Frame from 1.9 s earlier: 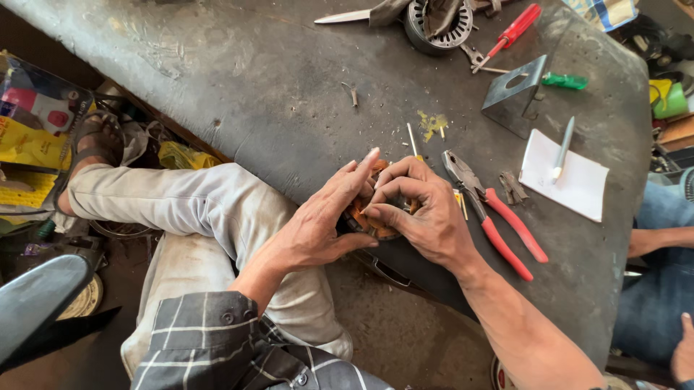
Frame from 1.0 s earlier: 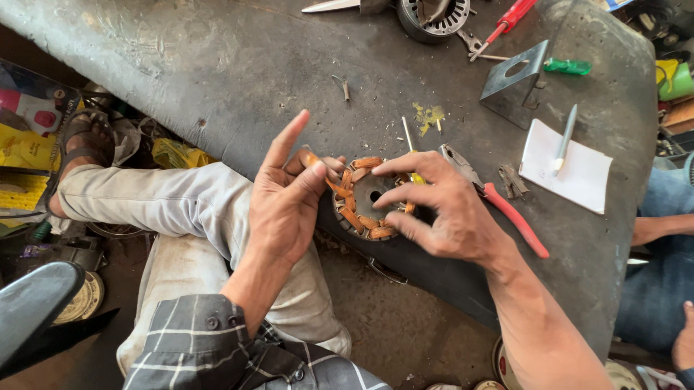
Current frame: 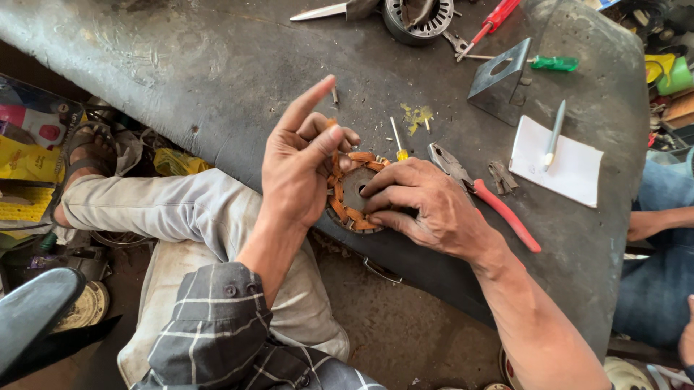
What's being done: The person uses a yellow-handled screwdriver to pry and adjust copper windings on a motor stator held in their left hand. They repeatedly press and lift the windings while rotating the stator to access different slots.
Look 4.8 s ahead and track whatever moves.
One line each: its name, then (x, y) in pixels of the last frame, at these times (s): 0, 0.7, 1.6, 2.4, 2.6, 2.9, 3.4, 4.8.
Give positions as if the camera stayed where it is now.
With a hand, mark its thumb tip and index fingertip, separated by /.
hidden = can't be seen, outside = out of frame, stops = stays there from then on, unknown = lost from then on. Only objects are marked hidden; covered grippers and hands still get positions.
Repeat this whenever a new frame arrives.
yellow-handled screwdriver: (401, 154) (401, 154) (401, 154) (401, 154) (401, 154) (401, 154) (401, 154) (500, 153)
small bundle of copper wire: (334, 144) (195, 118) (181, 224) stops
left hand: (340, 131)/(329, 80) (356, 228)/(325, 114) (369, 248)/(337, 139) (378, 243)/(357, 185) (379, 240)/(361, 184) (389, 245)/(379, 196) (358, 203)/(353, 149) (341, 184)/(345, 125)
right hand: (375, 225)/(368, 208) (375, 220)/(378, 209) (388, 180)/(390, 168) (407, 175)/(401, 159) (429, 154)/(429, 141) (431, 163)/(429, 144) (425, 173)/(397, 155) (464, 167)/(450, 157)

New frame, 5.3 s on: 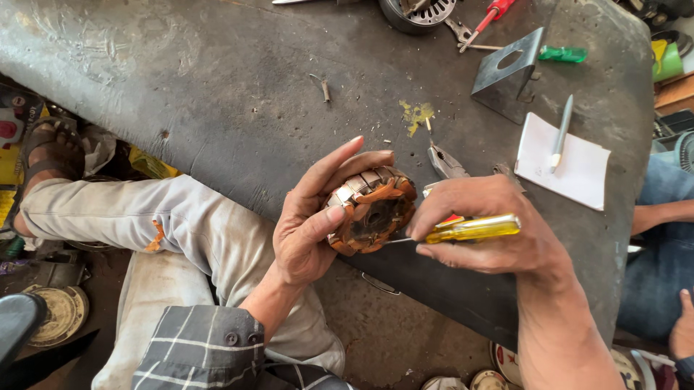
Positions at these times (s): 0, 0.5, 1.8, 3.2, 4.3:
round motor stator with copper windings: (370, 210) (372, 208) (369, 205) (362, 192) (363, 195)
yellow-handled screwdriver: (461, 231) (450, 227) (453, 228) (452, 244) (442, 204)
left hand: (339, 209)/(357, 141) (343, 207)/(361, 141) (339, 200)/(358, 137) (331, 176)/(346, 123) (333, 176)/(347, 124)
right hand: (427, 253)/(425, 236) (419, 249)/(416, 233) (427, 250)/(415, 242) (430, 243)/(411, 245) (409, 228)/(411, 207)

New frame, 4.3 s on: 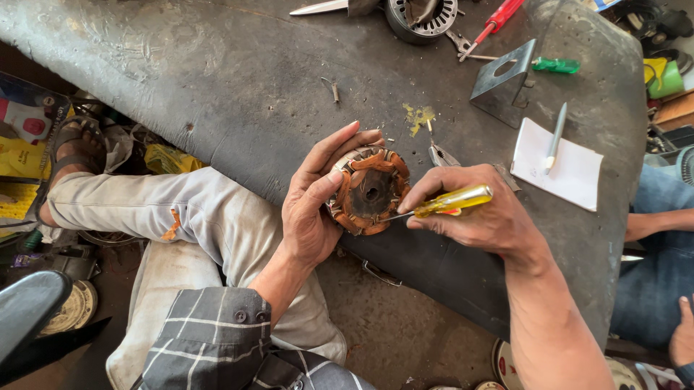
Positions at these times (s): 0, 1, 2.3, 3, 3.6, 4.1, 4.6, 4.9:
yellow-handled screwdriver: (442, 204) (432, 208) (404, 217) (396, 189) (404, 202) (421, 169) (422, 196) (411, 202)
left hand: (339, 173)/(354, 126) (341, 180)/(358, 130) (365, 177)/(358, 125) (366, 189)/(369, 118) (366, 173)/(371, 122) (366, 186)/(375, 133) (359, 199)/(385, 149) (361, 199)/(384, 149)
right hand: (411, 227)/(413, 206) (400, 225)/(402, 204) (394, 232)/(393, 209) (391, 210)/(390, 184) (396, 218)/(394, 202) (407, 188)/(408, 167) (410, 212)/(412, 183) (401, 222)/(404, 193)

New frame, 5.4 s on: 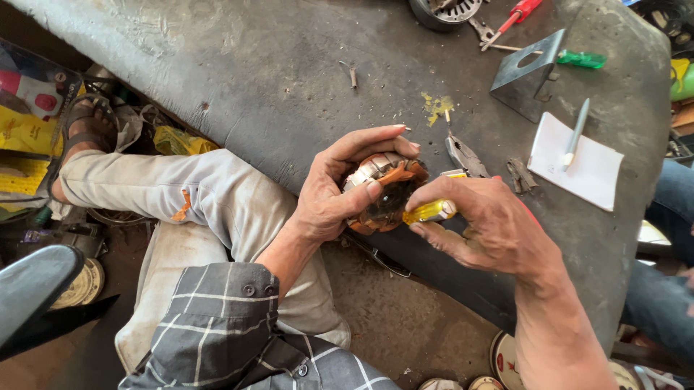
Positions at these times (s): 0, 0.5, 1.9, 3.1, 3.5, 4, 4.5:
round motor stator with copper windings: (385, 193) (379, 188) (364, 152) (364, 156) stops
yellow-handled screwdriver: (426, 213) (476, 156) (421, 183) (423, 183) (446, 172) (449, 135) (476, 95)
left hand: (379, 189)/(395, 136) (364, 176)/(389, 122) (369, 106)/(390, 75) (377, 167)/(406, 112) (375, 156)/(398, 101) stops
right hand: (416, 229)/(416, 205) (466, 174)/(461, 151) (405, 191)/(403, 168) (401, 190)/(397, 160) (415, 177)/(417, 156) (437, 143)/(440, 118) (413, 156)/(409, 144)

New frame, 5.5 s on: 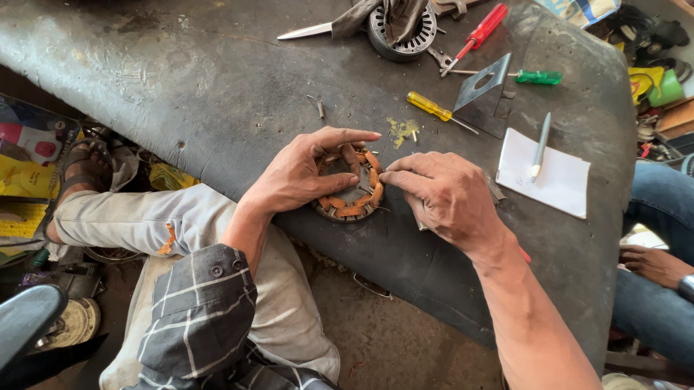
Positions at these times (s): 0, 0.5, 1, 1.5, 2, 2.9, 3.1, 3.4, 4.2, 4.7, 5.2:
yellow-handled screwdriver: (439, 112) (437, 113) (449, 99) (434, 157) (437, 160) (428, 146) (425, 149) (430, 145) (423, 193) (415, 185) (419, 177)
left hand: (357, 183)/(376, 136) (352, 188)/(386, 143) (356, 181)/(382, 130) (353, 174)/(379, 130) stops
right hand: (402, 188)/(389, 180) (449, 155)/(446, 119) (435, 147)/(434, 120) (395, 178)/(407, 158) (398, 180)/(410, 169) (388, 171)/(402, 161) (388, 172)/(401, 163) (389, 172)/(403, 161) (396, 184)/(390, 166) (394, 188)/(393, 176) (393, 186)/(394, 174)

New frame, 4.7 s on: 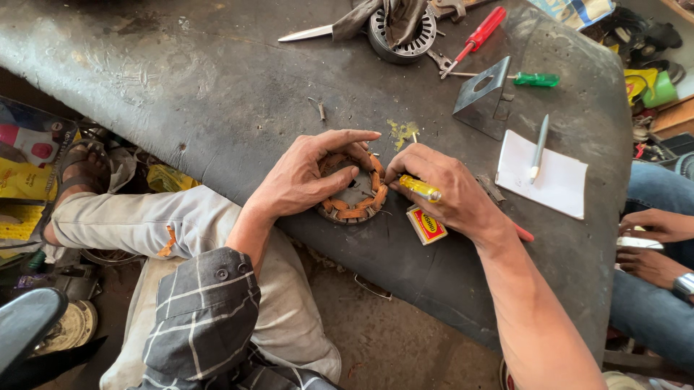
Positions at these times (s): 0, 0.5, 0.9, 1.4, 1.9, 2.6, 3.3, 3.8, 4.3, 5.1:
yellow-handled screwdriver: (415, 186) (419, 179) (441, 154) (441, 150) (440, 148) (438, 149) (422, 159) (440, 156) (439, 154) (436, 149)
left hand: (350, 174)/(379, 133) (349, 174)/(377, 131) (348, 175)/(377, 133) (351, 184)/(381, 137) (350, 194)/(385, 145) (348, 183)/(376, 137) stops
right hand: (394, 189)/(393, 177) (392, 187)/(393, 175) (397, 171)/(410, 161) (400, 168)/(413, 160) (400, 167)/(411, 160) (399, 167)/(409, 158) (395, 177)/(400, 167) (395, 174)/(412, 162) stops

